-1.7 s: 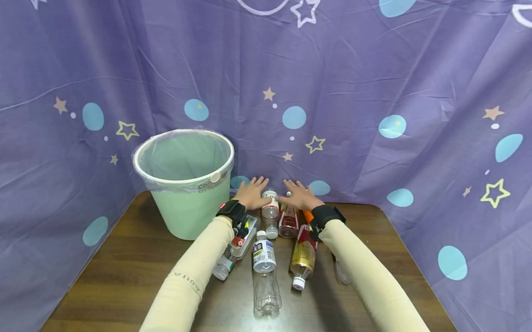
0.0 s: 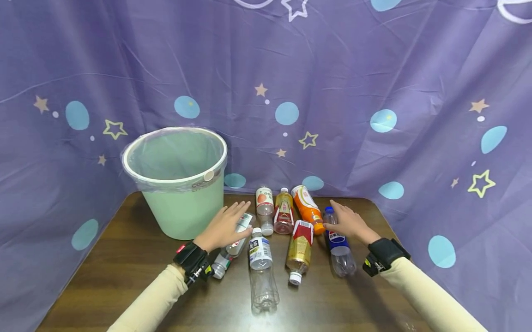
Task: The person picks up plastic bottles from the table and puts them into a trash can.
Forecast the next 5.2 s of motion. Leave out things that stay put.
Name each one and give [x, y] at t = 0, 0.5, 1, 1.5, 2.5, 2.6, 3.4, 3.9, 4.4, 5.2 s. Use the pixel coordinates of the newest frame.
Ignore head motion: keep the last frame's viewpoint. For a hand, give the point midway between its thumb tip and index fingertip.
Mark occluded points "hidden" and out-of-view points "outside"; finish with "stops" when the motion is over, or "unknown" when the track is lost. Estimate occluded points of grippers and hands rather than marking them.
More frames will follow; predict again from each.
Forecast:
clear Pepsi bottle with blue label: [338, 243] [338, 243] [333, 239] [335, 240] [340, 236] [343, 232] [334, 192] [306, 192] [291, 206] [279, 221]
left hand: [255, 217] [252, 219] [249, 220] [249, 221] [250, 219] [251, 218] [258, 206] [275, 202] [287, 208] [281, 226]
right hand: [333, 213] [338, 220] [340, 227] [342, 229] [351, 238] [353, 233] [342, 197] [316, 199] [298, 213] [283, 227]

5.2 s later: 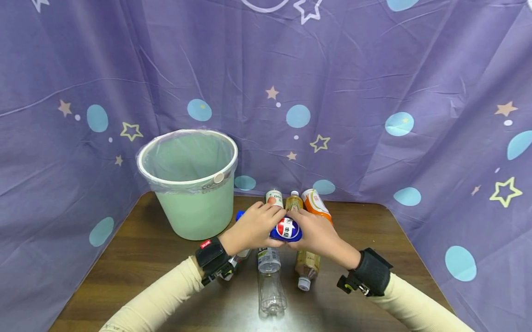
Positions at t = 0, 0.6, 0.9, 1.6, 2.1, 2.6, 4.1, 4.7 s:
clear Pepsi bottle with blue label: [284, 228] [274, 222] [262, 210] [226, 135] [211, 104] [205, 102] [193, 156] hidden
left hand: [289, 230] [281, 222] [268, 212] [227, 141] [210, 111] [208, 108] [192, 164] [187, 167]
right hand: [292, 231] [291, 228] [297, 219] [317, 203] [325, 196] [331, 193] [333, 200] [331, 202]

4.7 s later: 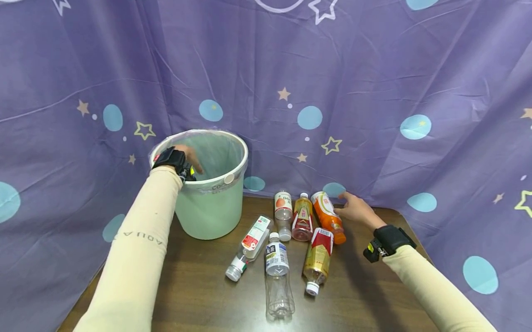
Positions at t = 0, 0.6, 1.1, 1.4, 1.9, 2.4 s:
left hand: [198, 167] [202, 160] [208, 147] [206, 140] [205, 133] [209, 125]
right hand: [342, 205] [342, 205] [340, 206] [338, 207] [333, 214] [332, 215]

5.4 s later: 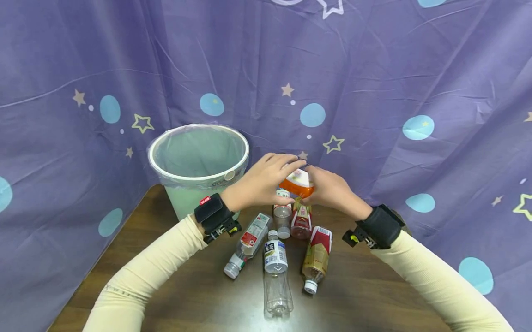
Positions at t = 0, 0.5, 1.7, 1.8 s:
orange drink bottle: [298, 184] [290, 198] [288, 197] [283, 192]
left hand: [304, 182] [300, 197] [285, 197] [282, 194]
right hand: [308, 188] [297, 202] [299, 202] [304, 199]

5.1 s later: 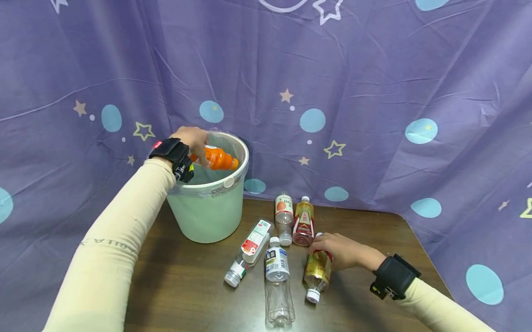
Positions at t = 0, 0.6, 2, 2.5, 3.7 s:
orange drink bottle: [211, 158] [212, 161] [208, 177] stops
red and gold bottle with white cap: [318, 266] [319, 266] [320, 265] [323, 266] [335, 268]
left hand: [209, 157] [209, 163] [205, 172] [204, 173] [212, 129]
right hand: [327, 262] [324, 263] [324, 267] [323, 274] [335, 274]

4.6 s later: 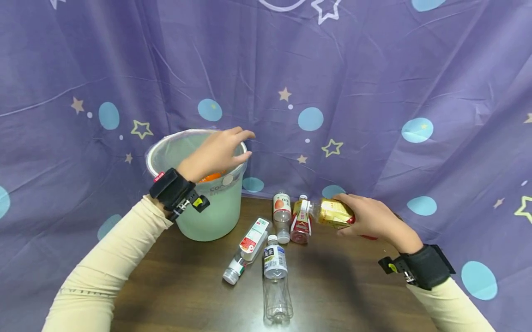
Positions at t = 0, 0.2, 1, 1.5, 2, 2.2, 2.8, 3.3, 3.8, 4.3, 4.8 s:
red and gold bottle with white cap: [343, 216] [338, 210] [306, 204] [297, 212] [292, 213] [285, 212] [269, 187] [239, 128] [215, 130] [207, 141] [206, 147]
left hand: [256, 146] [273, 159] [305, 201] [301, 207] [294, 210] [287, 213] [267, 189] [236, 135] [210, 136] [202, 144] [201, 151]
right hand: [341, 218] [336, 213] [307, 206] [296, 217] [299, 215] [304, 216] [318, 214] [321, 220] [322, 227] stops

